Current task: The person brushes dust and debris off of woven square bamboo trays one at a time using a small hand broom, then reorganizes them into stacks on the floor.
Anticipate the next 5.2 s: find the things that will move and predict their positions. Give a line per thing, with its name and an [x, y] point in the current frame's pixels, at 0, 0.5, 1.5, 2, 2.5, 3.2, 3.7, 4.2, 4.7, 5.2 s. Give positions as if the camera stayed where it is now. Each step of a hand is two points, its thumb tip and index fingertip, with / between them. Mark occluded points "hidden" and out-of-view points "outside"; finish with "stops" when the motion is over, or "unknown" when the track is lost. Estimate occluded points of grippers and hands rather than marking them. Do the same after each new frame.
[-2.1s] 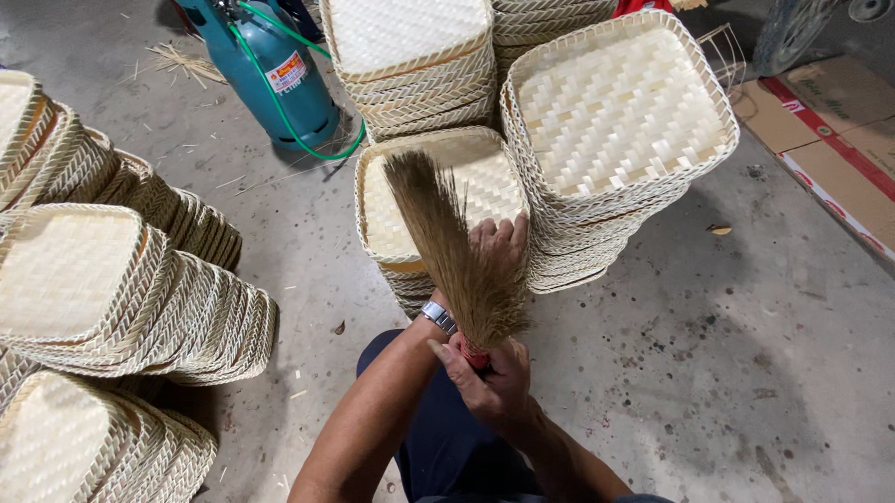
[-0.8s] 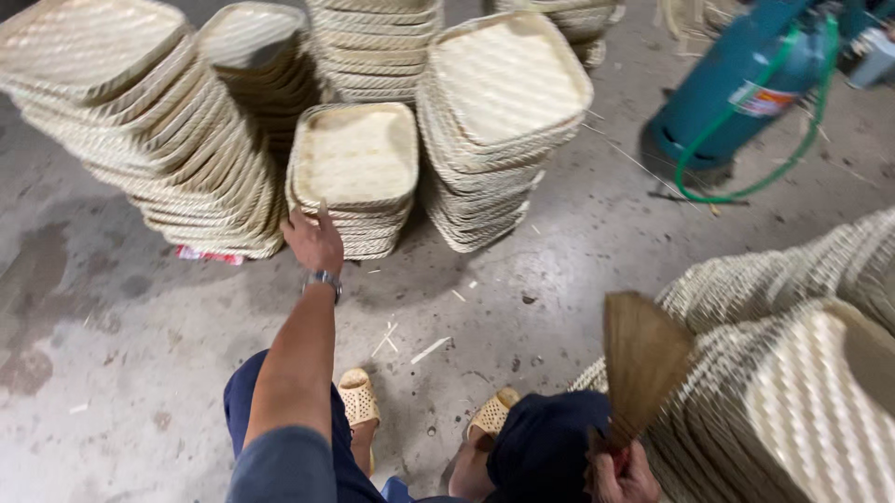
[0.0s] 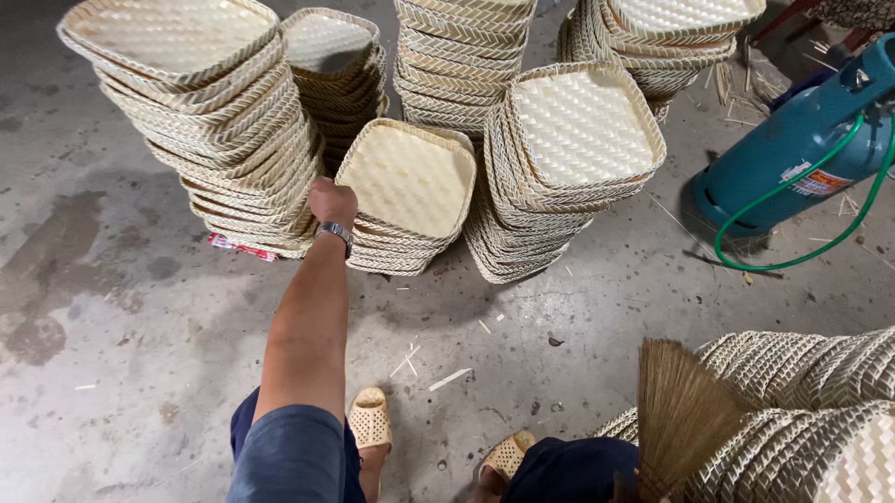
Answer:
small straw hand broom: [678, 422] [429, 353] [439, 345] [562, 319] [592, 312] [502, 358] [447, 364] [476, 417] [379, 402] [466, 356]
woven square bamboo tray: [406, 179] [429, 290] [446, 288] [431, 303] [462, 368] [443, 370] [449, 332] [405, 273] [386, 256] [421, 291]
left hand: [337, 187]/[335, 189] [338, 259]/[337, 247] [361, 307]/[355, 286] [337, 299]/[334, 278] [380, 307]/[379, 288] [443, 370]/[448, 356] [400, 361]/[415, 344] [340, 301]/[350, 276] [320, 298]/[320, 278] [366, 325]/[372, 298]
right hand: [623, 466]/[637, 442] [496, 423]/[486, 382] [484, 397]/[480, 388] [592, 393]/[582, 366] [543, 404]/[566, 399] [575, 434]/[574, 400] [518, 434]/[511, 406] [525, 458]/[516, 440] [465, 463]/[453, 436] [532, 425]/[521, 399]

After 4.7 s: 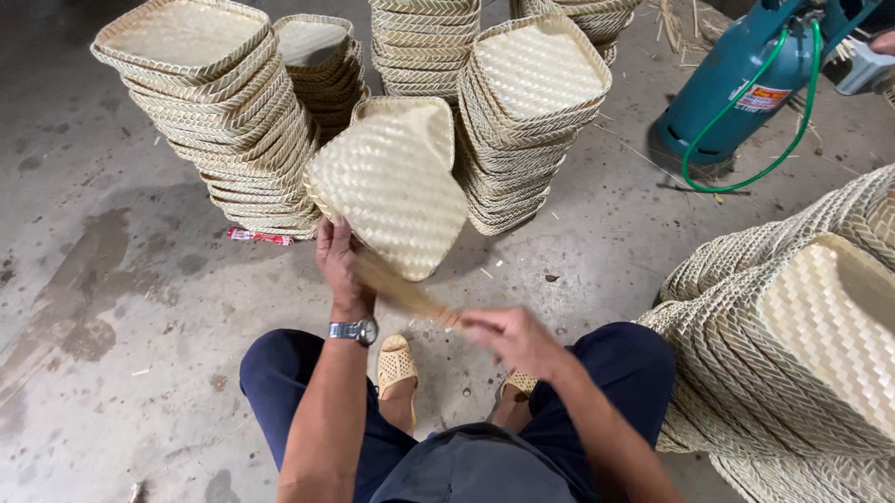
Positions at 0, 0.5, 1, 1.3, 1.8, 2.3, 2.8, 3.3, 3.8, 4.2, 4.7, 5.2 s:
small straw hand broom: [403, 292] [465, 256] [590, 279] [596, 259] [578, 275] [576, 271] [587, 273] [621, 275] [604, 286] [594, 287] [589, 280] [480, 166]
woven square bamboo tray: [387, 196] [421, 217] [579, 147] [784, 190] [800, 282] [798, 287] [844, 310] stops
woven square bamboo tray: [417, 115] [417, 115] [417, 115] [417, 115] [417, 115] [417, 115] [417, 115] [417, 115] [391, 138] [390, 141] [387, 133] [448, 204]
left hand: [342, 220]/[340, 206] [382, 229]/[383, 210] [601, 253]/[627, 222] [809, 298]/[864, 299] [825, 353]/[855, 365] [824, 360]/[866, 365] [856, 373]/outside [445, 211]/[436, 194] [360, 170]/[340, 172] [354, 172]/[336, 171] [335, 149]/[334, 144] [370, 197]/[367, 180]
right hand: [478, 324]/[466, 310] [527, 297]/[515, 282] [606, 331]/[622, 310] [617, 338]/[630, 330] [597, 355]/[606, 345] [594, 354]/[607, 336] [602, 353]/[623, 331] [634, 342]/[657, 319] [620, 348]/[638, 312] [605, 336]/[623, 301] [606, 336]/[624, 301] [532, 232]/[522, 197]

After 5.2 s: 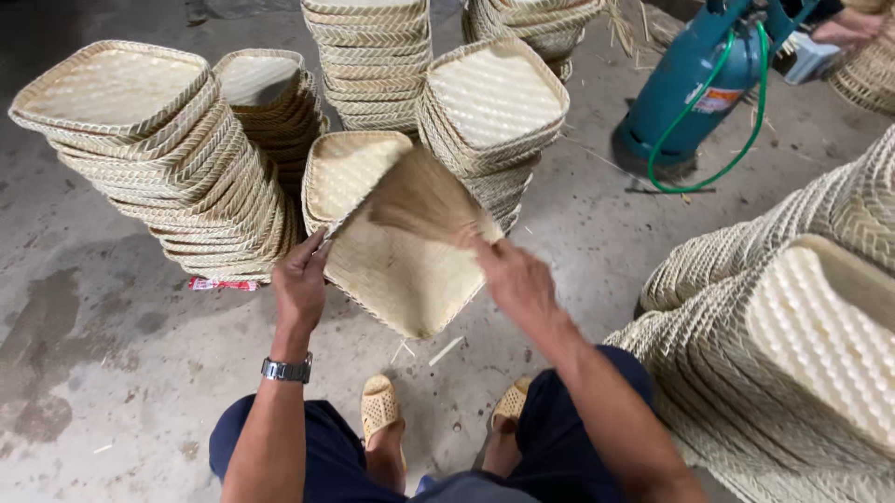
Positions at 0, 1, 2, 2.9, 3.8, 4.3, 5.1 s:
small straw hand broom: [434, 210] [418, 264] [463, 271] [480, 242] [562, 202] [612, 214] [611, 208]
woven square bamboo tray: [408, 245] [417, 238] [441, 306] [414, 274] [424, 247] [467, 305] [415, 262]
left hand: [325, 248]/[321, 229] [354, 292]/[341, 273] [455, 300]/[452, 283] [354, 297]/[364, 281] [401, 328]/[404, 303] [363, 309]/[341, 291] [310, 280]/[325, 282]
right hand: [493, 271]/[479, 237] [480, 303]/[476, 305] [479, 346]/[499, 316] [550, 306]/[543, 275] [541, 293]/[538, 283] [561, 295]/[567, 296] [609, 293]/[629, 271]

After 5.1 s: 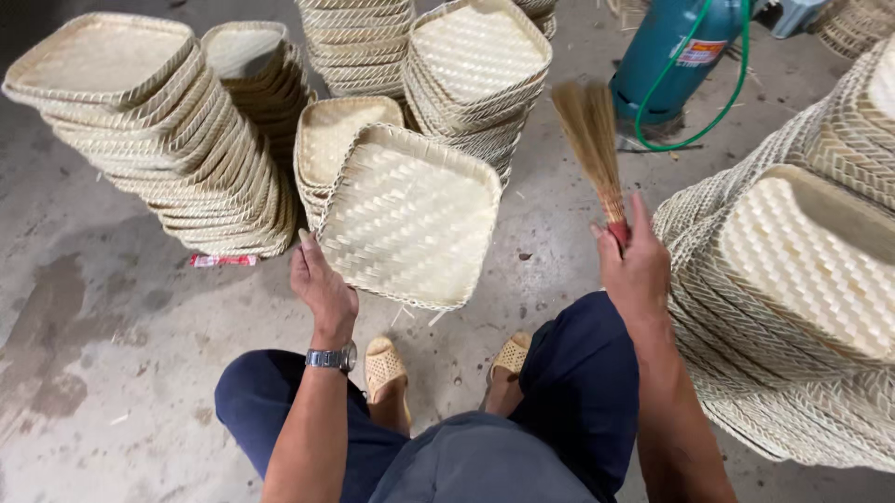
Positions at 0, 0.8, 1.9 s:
small straw hand broom: [594, 151] outside outside
woven square bamboo tray: [408, 217] [714, 170] [767, 223]
left hand: [307, 238]/[322, 240] [591, 164]/[591, 159] [673, 202]/[664, 204]
right hand: [596, 234]/[615, 212] [821, 303]/[817, 296] [807, 423]/[811, 431]

